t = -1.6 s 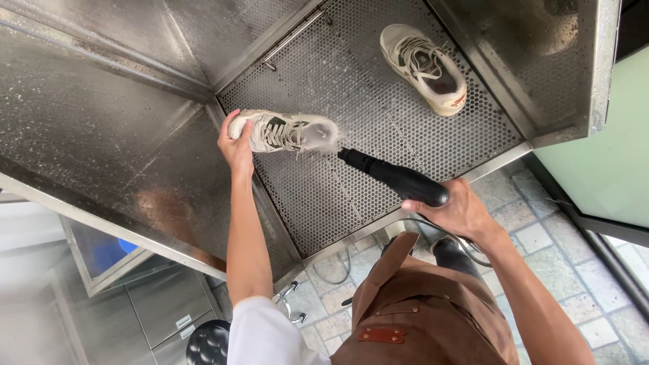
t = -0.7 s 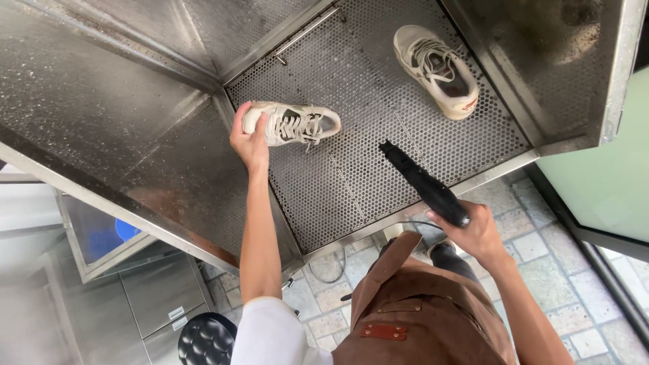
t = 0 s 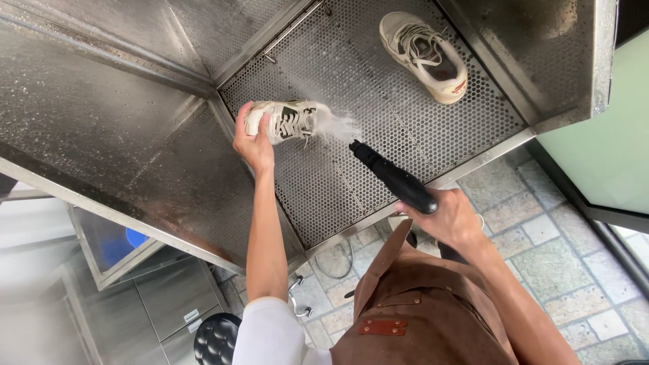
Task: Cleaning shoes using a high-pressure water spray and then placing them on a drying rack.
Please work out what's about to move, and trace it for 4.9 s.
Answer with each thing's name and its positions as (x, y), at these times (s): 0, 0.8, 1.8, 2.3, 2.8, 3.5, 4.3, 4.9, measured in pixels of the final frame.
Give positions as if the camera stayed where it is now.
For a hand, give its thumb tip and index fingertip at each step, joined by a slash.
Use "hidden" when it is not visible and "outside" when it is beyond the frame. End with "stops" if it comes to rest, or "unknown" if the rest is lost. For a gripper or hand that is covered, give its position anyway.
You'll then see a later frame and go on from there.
off-white sneaker: (287, 121) (235, 96) (289, 147) (282, 150) stops
off-white sneaker: (425, 57) (425, 57) (425, 57) (425, 57) (416, 57) (338, 105) stops
black pressure spray gun: (396, 179) (473, 198) (492, 211) (564, 205) (541, 254) (446, 194) (403, 159) (460, 176)
left hand: (267, 115)/(251, 103) (220, 91)/(212, 73) (280, 113)/(269, 105) (408, 69)/(405, 67) (414, 42)/(402, 43) (345, 108)/(335, 109) (341, 109)/(332, 109) (336, 109)/(313, 102)
right hand: (400, 206)/(418, 203) (465, 230)/(479, 234) (482, 245)/(495, 250) (541, 238)/(553, 215) (518, 280)/(525, 272) (444, 224)/(472, 212) (403, 190)/(428, 192) (456, 209)/(479, 201)

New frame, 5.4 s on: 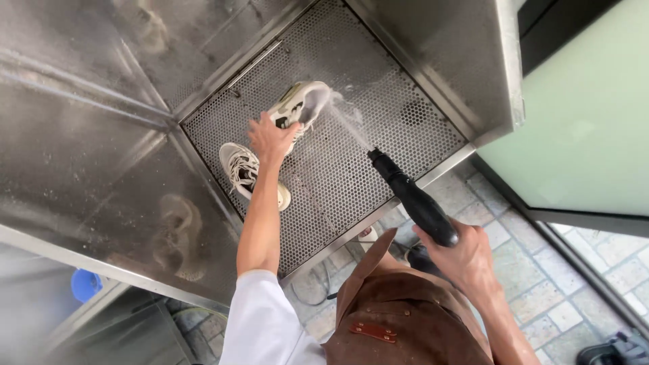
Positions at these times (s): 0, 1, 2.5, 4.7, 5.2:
off-white sneaker: (297, 109) (306, 103) (273, 67) hidden hidden
black pressure spray gun: (416, 200) (421, 166) (453, 155) (355, 129) (355, 138)
left hand: (299, 127)/(260, 111) (315, 118)/(277, 109) (279, 98)/(245, 43) unknown
right hand: (418, 229)/(431, 223) (427, 192)/(445, 193) (453, 184)/(463, 181) (350, 149)/(360, 144) (351, 154)/(352, 156)

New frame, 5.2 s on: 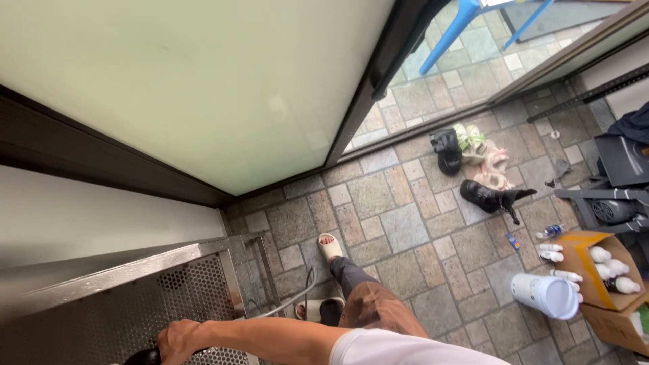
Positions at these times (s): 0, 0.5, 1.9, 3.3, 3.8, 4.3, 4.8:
black pressure spray gun: (145, 358) outside outside outside outside outside outside
right hand: outside/(169, 359) outside/(171, 355) outside outside outside outside outside

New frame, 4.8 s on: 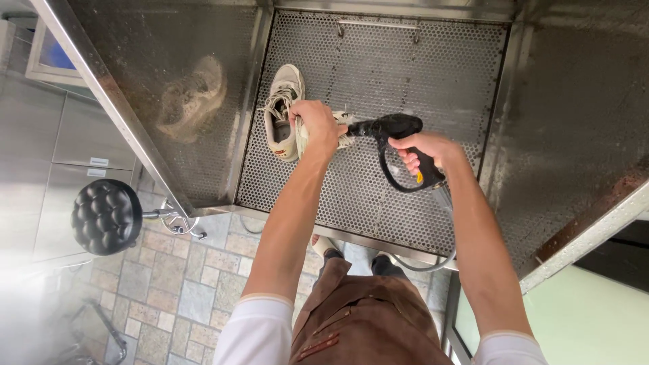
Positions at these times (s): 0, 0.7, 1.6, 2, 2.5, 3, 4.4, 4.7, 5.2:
black pressure spray gun: (396, 130) (400, 128) (382, 127) (391, 130) (397, 132) (398, 136) (399, 147) (393, 147) (391, 141)
left hand: (345, 131)/(307, 122) (343, 131)/(304, 126) (332, 129)/(291, 133) (336, 128)/(295, 126) (334, 137)/(295, 130) (345, 141)/(304, 126) (347, 135)/(309, 126) (337, 138)/(300, 129) (336, 138)/(299, 132)
right hand: (387, 140)/(408, 152) (394, 137)/(415, 149) (372, 137)/(390, 151) (384, 140)/(403, 152) (390, 145)/(412, 155) (385, 150)/(408, 160) (387, 157)/(405, 172) (383, 158)/(402, 170) (380, 152)/(397, 165)

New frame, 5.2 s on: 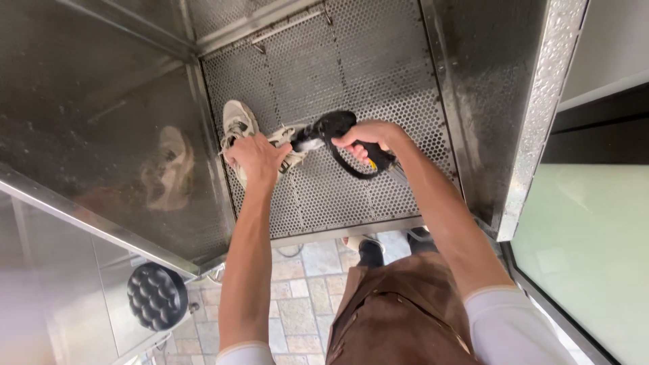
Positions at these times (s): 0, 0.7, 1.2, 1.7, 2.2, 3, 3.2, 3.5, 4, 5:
off-white sneaker: (283, 148) (276, 158) (233, 121) (169, 42) (254, 108) (311, 130) (307, 128) (313, 128) stops
black pressure spray gun: (337, 128) (350, 137) (396, 165) (417, 196) (444, 196) (473, 241) (465, 229) (432, 226) (351, 178) (328, 185)
left hand: (291, 147)/(254, 159) (281, 152)/(248, 151) (242, 137)/(206, 119) (182, 81)/(138, 2) (238, 136)/(210, 85) (299, 119)/(302, 104) (289, 121)/(290, 119) (314, 127)/(310, 125) (304, 122)/(299, 125) (306, 123)/(302, 125)
right hand: (332, 143)/(353, 147) (349, 152)/(369, 157) (392, 195)/(399, 196) (415, 226)/(419, 223) (437, 233)/(439, 225) (460, 274)/(459, 261) (454, 258)/(457, 245) (427, 257)/(435, 247) (348, 201)/(372, 205) (323, 209)/(350, 216)

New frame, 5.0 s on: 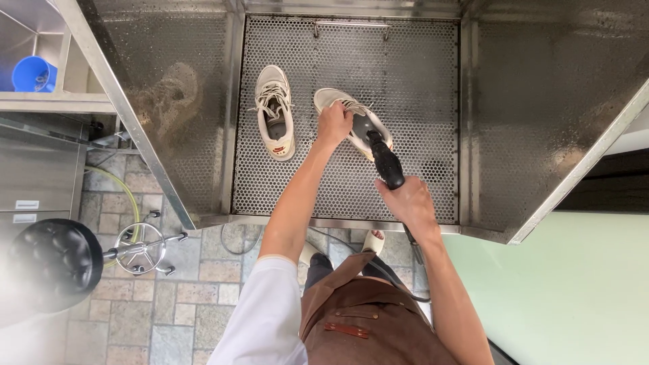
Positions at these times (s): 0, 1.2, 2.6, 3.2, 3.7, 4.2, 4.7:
off-white sneaker: (354, 123) (341, 94) (350, 115) (341, 99) (343, 76) (340, 83) (339, 84)
black pressure spray gun: (386, 163) (448, 205) (437, 199) (426, 183) (419, 170) (417, 175) (403, 168)
left hand: (349, 112)/(342, 112) (333, 90)/(337, 78) (342, 109)/(334, 112) (335, 99)/(318, 78) (353, 85)/(338, 53) (345, 89)/(331, 62) (340, 92)/(329, 63)
right hand: (378, 183)/(395, 197) (439, 232)/(444, 236) (431, 227)/(442, 234) (422, 211)/(436, 215) (413, 195)/(422, 201) (411, 197)/(421, 209) (400, 195)/(411, 208)

